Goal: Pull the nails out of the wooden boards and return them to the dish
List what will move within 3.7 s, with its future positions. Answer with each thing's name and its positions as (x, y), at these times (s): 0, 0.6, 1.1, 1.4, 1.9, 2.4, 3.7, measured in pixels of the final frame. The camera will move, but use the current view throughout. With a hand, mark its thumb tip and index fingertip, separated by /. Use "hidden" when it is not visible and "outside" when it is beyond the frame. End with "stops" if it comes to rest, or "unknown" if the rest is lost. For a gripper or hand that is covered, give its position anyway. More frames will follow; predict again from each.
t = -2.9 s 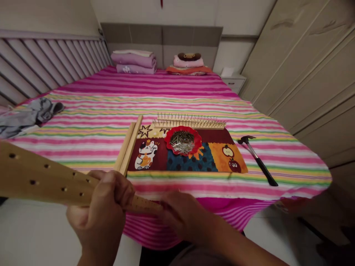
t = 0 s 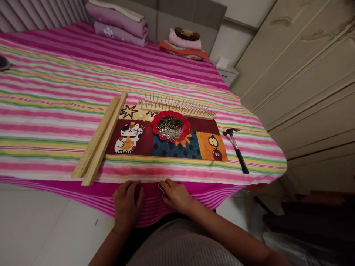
bunch of metal nails: (163, 192) (169, 192) (180, 172) (176, 125) hidden hidden hidden
small bunch of metal nails: hidden hidden (167, 192) (167, 192) (167, 192) (168, 190) (175, 129)
right hand: (165, 197)/(160, 185) (169, 193)/(167, 194) (177, 171)/(176, 169) (176, 125)/(176, 125) (178, 146)/(174, 149) (166, 195)/(166, 187) (175, 130)/(175, 130)

